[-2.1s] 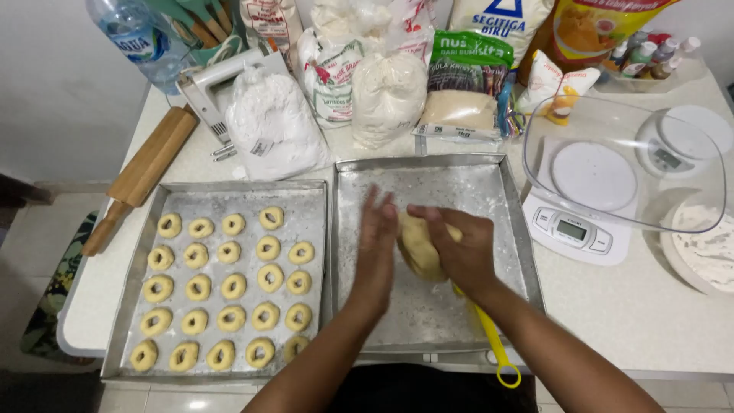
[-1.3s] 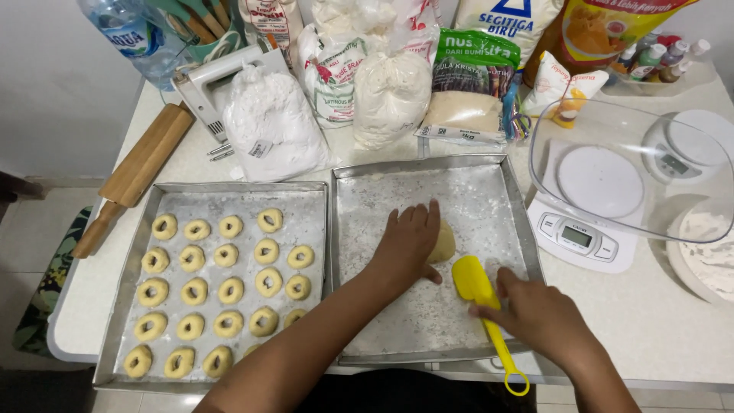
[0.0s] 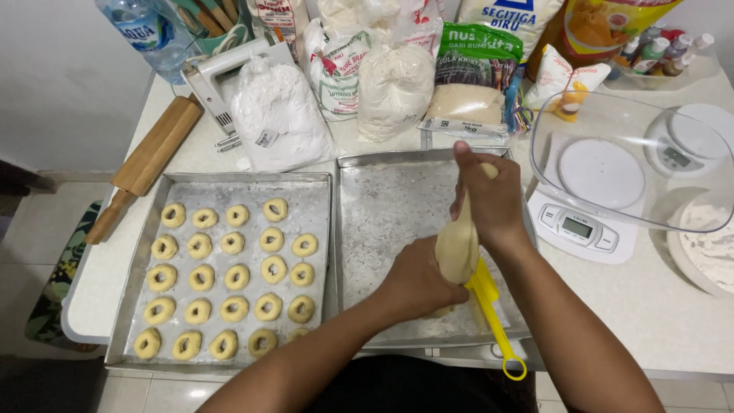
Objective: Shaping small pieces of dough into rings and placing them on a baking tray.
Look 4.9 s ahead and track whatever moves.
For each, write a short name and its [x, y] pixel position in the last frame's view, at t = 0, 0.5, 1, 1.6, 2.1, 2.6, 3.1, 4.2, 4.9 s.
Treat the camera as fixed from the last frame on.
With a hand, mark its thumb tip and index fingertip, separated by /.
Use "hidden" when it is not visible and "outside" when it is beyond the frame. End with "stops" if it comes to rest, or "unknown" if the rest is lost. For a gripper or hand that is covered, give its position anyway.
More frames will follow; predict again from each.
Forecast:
large lump of dough: [458, 247] [462, 266] [437, 229] [401, 241] [401, 241] [390, 247] [395, 248] [397, 250] [392, 253]
yellow plastic spatula: [489, 305] [489, 305] [489, 305] [482, 281] [474, 207] [447, 211] [449, 216] [488, 208] [650, 193]
small piece of dough: hidden hidden hidden hidden hidden hidden hidden [484, 233] [607, 182]
left hand: [470, 296]/[461, 263] [469, 301]/[486, 290] [422, 275]/[419, 237] [446, 255]/[441, 206] [445, 230]/[443, 201] [432, 238]/[432, 243] [437, 231]/[434, 226] [442, 234]/[437, 228] [435, 250]/[436, 223]
right hand: [460, 140]/[462, 194] [464, 237]/[462, 227] [418, 198]/[430, 199] [471, 305]/[484, 263] [477, 241]/[484, 243] [468, 260]/[463, 251] [468, 258]/[464, 256] [476, 251]/[490, 253] [616, 205]/[617, 219]

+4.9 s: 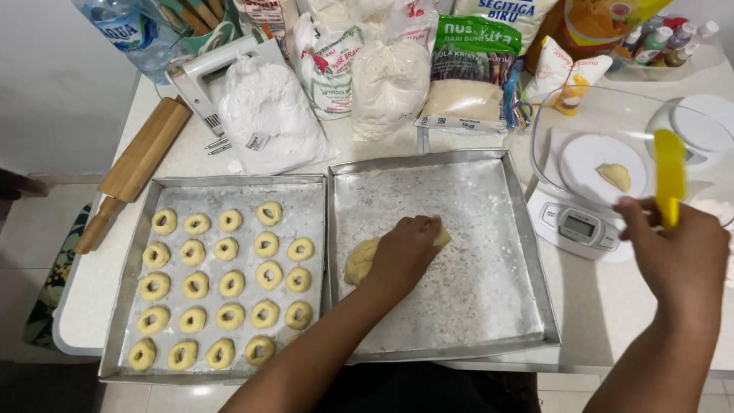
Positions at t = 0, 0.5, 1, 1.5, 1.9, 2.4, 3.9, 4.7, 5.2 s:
yellow plastic spatula: [669, 190] [550, 231] [696, 195] [697, 143] [479, 248] [472, 256] [645, 169] [471, 235] [478, 230]
small piece of dough: [615, 176] [615, 176] [615, 176] [628, 158] hidden hidden [613, 167] [628, 173] [628, 173]
left hand: [436, 248]/[437, 220] [437, 249]/[439, 221] [436, 249]/[439, 220] [436, 249]/[438, 221] [438, 247]/[440, 223] [437, 249]/[440, 225] [454, 256]/[458, 234] [439, 245]/[443, 222] [443, 250]/[443, 226]
right hand: [625, 200]/[625, 214] [564, 254]/[550, 215] [665, 204]/[650, 189] [618, 159]/[639, 153] [475, 256]/[475, 217] [478, 261]/[468, 236] [616, 179]/[633, 168] [476, 227]/[471, 207] [479, 227]/[480, 206]

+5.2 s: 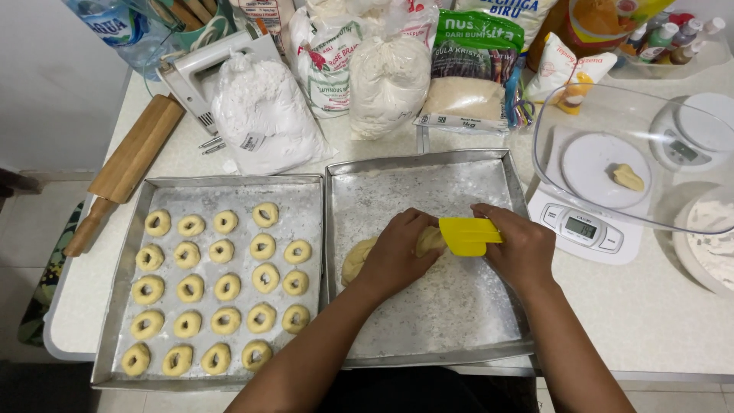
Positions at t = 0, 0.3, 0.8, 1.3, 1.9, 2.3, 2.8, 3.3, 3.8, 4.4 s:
large lump of dough: [390, 254] [390, 254] [392, 253] [393, 254] [376, 254] [376, 254] [376, 254] [376, 254] [406, 249] [376, 259]
yellow plastic spatula: [475, 234] [474, 234] [491, 228] [641, 144] [506, 186] [481, 218] [469, 209] [505, 193] [654, 123] [442, 237]
small piece of dough: [627, 177] [627, 177] [627, 177] [631, 165] [468, 212] [463, 212] [457, 212] [449, 213] [603, 160] [614, 170]
left hand: [439, 254]/[440, 229] [437, 254]/[439, 230] [438, 251]/[441, 228] [440, 250]/[443, 229] [459, 225]/[460, 217] [447, 219]/[451, 225] [449, 222]/[455, 222] [449, 220]/[452, 208] [430, 262]/[425, 228] [425, 259]/[418, 239]
right hand: [476, 230]/[477, 209] [475, 229]/[477, 207] [496, 210]/[498, 206] [625, 165]/[647, 159] [508, 217]/[509, 201] [492, 244]/[493, 234] [484, 244]/[484, 224] [501, 214]/[501, 204] [603, 158]/[621, 156] [454, 232]/[448, 215]

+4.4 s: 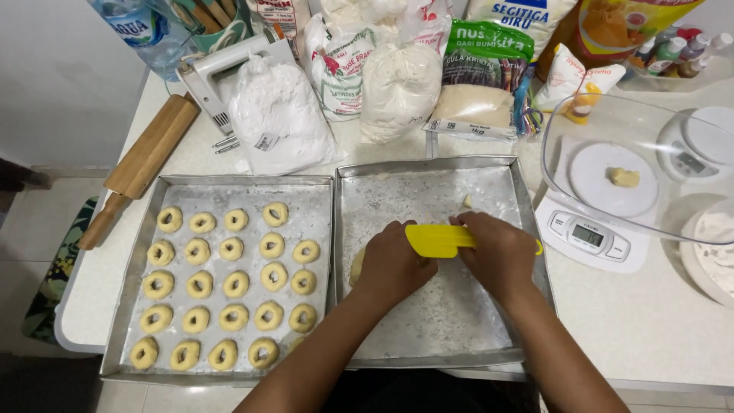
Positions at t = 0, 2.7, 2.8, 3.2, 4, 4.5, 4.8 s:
yellow plastic spatula: [450, 240] [661, 129] [629, 130] [463, 200] [495, 205] [508, 202] [522, 198]
right hand: [461, 235]/[457, 218] [634, 151]/[654, 151] [610, 153]/[622, 149] [468, 209]/[470, 200] [503, 229]/[504, 219] [506, 226]/[507, 221] [514, 216]/[518, 214]

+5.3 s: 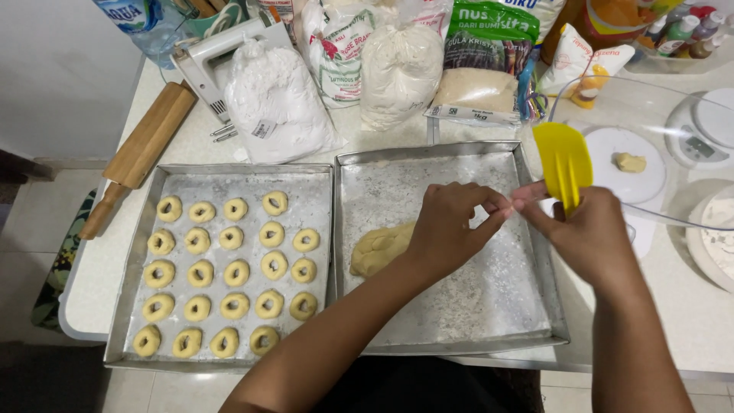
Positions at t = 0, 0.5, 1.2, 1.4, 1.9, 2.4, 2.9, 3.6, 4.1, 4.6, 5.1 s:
large lump of dough: [388, 247] [418, 243] [408, 240] [407, 240] [405, 240] [405, 240] [405, 232] stops
yellow plastic spatula: [567, 177] [656, 113] [455, 212] [461, 209] [462, 208] [631, 129] [508, 159] [488, 185] [478, 196] [499, 191] [497, 168]
small piece of dough: [630, 162] [630, 162] [630, 162] [630, 162] [630, 162] [555, 169] [481, 176] [436, 190] [437, 195] [442, 195] [454, 199]
left hand: [510, 213]/[506, 213] [428, 229]/[435, 220] [440, 235]/[438, 222] [440, 236]/[438, 220] [441, 235]/[438, 221] [437, 235]/[436, 224] [460, 210]/[443, 181] [433, 187]/[425, 193] [432, 188]/[425, 198] [449, 198]/[439, 188] [454, 202]/[451, 184]
right hand: [520, 205]/[516, 197] [635, 160]/[644, 157] [468, 221]/[460, 201] [472, 218]/[465, 200] [471, 216]/[465, 200] [614, 161]/[641, 157] [472, 185]/[484, 159] [440, 199]/[438, 183] [433, 213]/[441, 187] [447, 193]/[447, 192] [471, 179]/[483, 167]

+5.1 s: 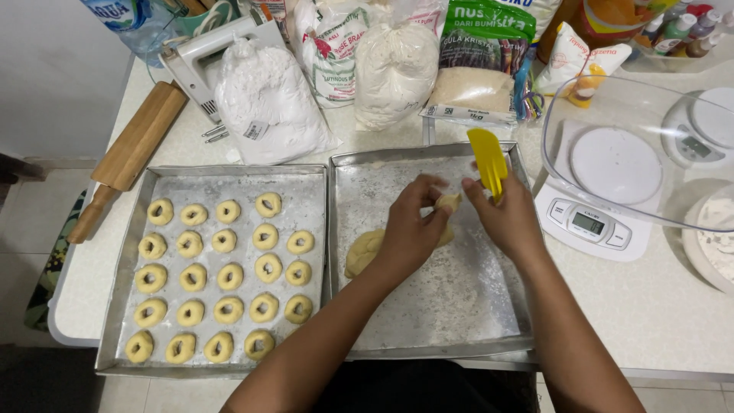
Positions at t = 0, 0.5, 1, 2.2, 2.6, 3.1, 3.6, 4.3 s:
yellow plastic spatula: [491, 171] [488, 203] [471, 203] [648, 127] [448, 209] [450, 210] [451, 210] [517, 167]
small piece of dough: [447, 203] hidden hidden [619, 165] stops
left hand: [448, 205]/[445, 187] [454, 204]/[456, 204] [455, 200]/[452, 208] [442, 244]/[443, 225] [434, 238]/[441, 226] [435, 237]/[439, 226] [435, 236]/[437, 227] [437, 241]/[436, 233]
right hand: [465, 182]/[478, 170] [487, 224]/[494, 225] [478, 218]/[480, 220] [623, 165]/[631, 161] [464, 217]/[458, 187] [464, 215]/[458, 195] [466, 216]/[460, 194] [529, 188]/[532, 150]

